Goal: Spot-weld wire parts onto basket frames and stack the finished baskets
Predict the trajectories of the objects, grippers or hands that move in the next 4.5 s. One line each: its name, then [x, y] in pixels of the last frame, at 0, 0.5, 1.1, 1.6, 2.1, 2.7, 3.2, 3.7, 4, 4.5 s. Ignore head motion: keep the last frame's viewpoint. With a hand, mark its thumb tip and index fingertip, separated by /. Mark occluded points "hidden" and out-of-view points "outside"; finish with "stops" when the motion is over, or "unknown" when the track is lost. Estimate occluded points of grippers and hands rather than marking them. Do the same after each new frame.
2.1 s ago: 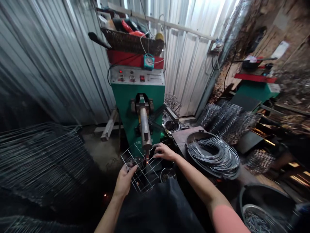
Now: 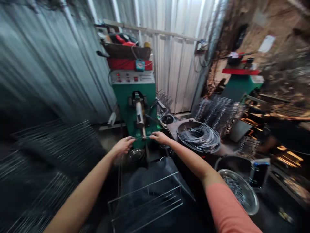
wire basket with arched handles: [144, 191] [146, 191] [150, 188] [151, 182] [152, 181] [152, 183] [151, 181] [150, 178] [150, 179] [148, 180]
left hand: [137, 140]/[136, 141] [134, 144]/[136, 146] [136, 144]/[139, 143] [136, 140]/[138, 141] [136, 140]/[138, 142] [136, 140]/[138, 142] [136, 140]/[138, 141] [137, 140]/[138, 141] [133, 141]/[134, 146] [132, 141]/[131, 148]

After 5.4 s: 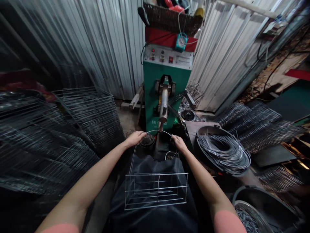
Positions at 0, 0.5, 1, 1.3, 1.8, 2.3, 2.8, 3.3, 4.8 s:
wire basket with arched handles: [156, 179] [155, 179] [156, 178] [148, 177] [135, 187] [140, 169] [138, 176] [145, 173] [143, 167]
left hand: [147, 133]/[147, 138] [119, 170]/[120, 184] [131, 197]/[133, 197] [116, 196]/[117, 198] [112, 206]/[111, 205] [140, 184]/[137, 181] [135, 190]/[133, 188] [138, 184]/[136, 184] [160, 149]/[157, 148]
right hand: [171, 135]/[170, 141] [181, 148]/[180, 149] [185, 198]/[176, 199] [177, 206]/[169, 211] [224, 205]/[223, 201] [249, 229]/outside [179, 192]/[179, 196] [169, 151]/[170, 156] [164, 142]/[164, 148]

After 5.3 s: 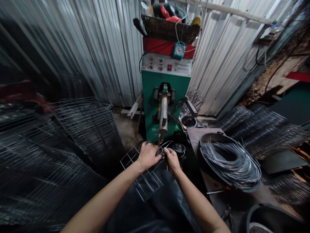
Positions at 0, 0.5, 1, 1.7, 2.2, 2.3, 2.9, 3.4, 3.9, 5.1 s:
wire basket with arched handles: [144, 172] [145, 165] [142, 164] [145, 169] [154, 202] [148, 209] [146, 220] [154, 219] [150, 203] [145, 207]
left hand: [160, 154]/[158, 152] [160, 148]/[157, 148] [159, 147]/[155, 148] [158, 158]/[155, 155] [144, 171]/[147, 158] [144, 165]/[148, 157] [160, 207]/[161, 204] [157, 193]/[159, 193] [154, 174]/[155, 173] [129, 203]/[130, 195]
right hand: [164, 148]/[164, 153] [164, 143]/[164, 148] [171, 163]/[170, 168] [181, 179]/[179, 184] unknown

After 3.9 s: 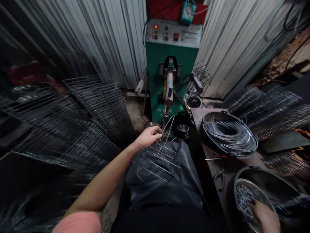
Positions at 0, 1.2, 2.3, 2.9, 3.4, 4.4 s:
wire basket with arched handles: [160, 154] [156, 156] [157, 152] [152, 135] [153, 132] [155, 133]
left hand: [162, 136]/[163, 135] [144, 152]/[144, 148] [167, 138]/[164, 135] [166, 125]/[165, 123] [166, 120]/[164, 120] [166, 119]/[162, 119]

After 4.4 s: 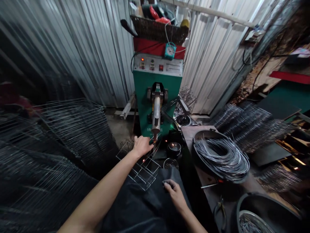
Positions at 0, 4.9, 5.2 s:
rectangular wire basket frame: hidden [127, 183] [138, 167]
left hand: [152, 144]/[148, 144] [105, 169]/[105, 155] [127, 169]/[129, 162]

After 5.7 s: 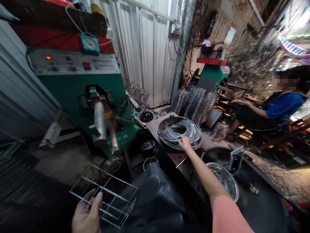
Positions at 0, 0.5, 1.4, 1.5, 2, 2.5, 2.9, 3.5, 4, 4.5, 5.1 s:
rectangular wire basket frame: [105, 196] [104, 188] [101, 182] [98, 180] [99, 173] [103, 170] [103, 169] [102, 171] [102, 167] [105, 164] [104, 163]
U-shaped wire handle: hidden hidden [165, 132] [149, 138] [130, 154] [130, 150] [130, 148] [129, 148] [141, 142] [125, 144] [124, 143]
left hand: [103, 193]/[98, 191] [101, 183]/[95, 183] [93, 175]/[91, 172] [92, 174]/[90, 171] [95, 169]/[93, 165] [100, 163]/[98, 160] [101, 161]/[99, 157] [101, 159]/[99, 156] [99, 160]/[96, 157] [100, 159]/[96, 157] [99, 157]/[96, 154]
right hand: [177, 141]/[175, 138] [180, 138]/[179, 139] [166, 126]/[163, 125] [158, 132]/[155, 131] [133, 147]/[133, 147] [131, 144]/[130, 146] [131, 142]/[130, 144] [131, 142]/[130, 143] [150, 143]/[149, 143] [125, 148]/[124, 149] [124, 145]/[125, 147]

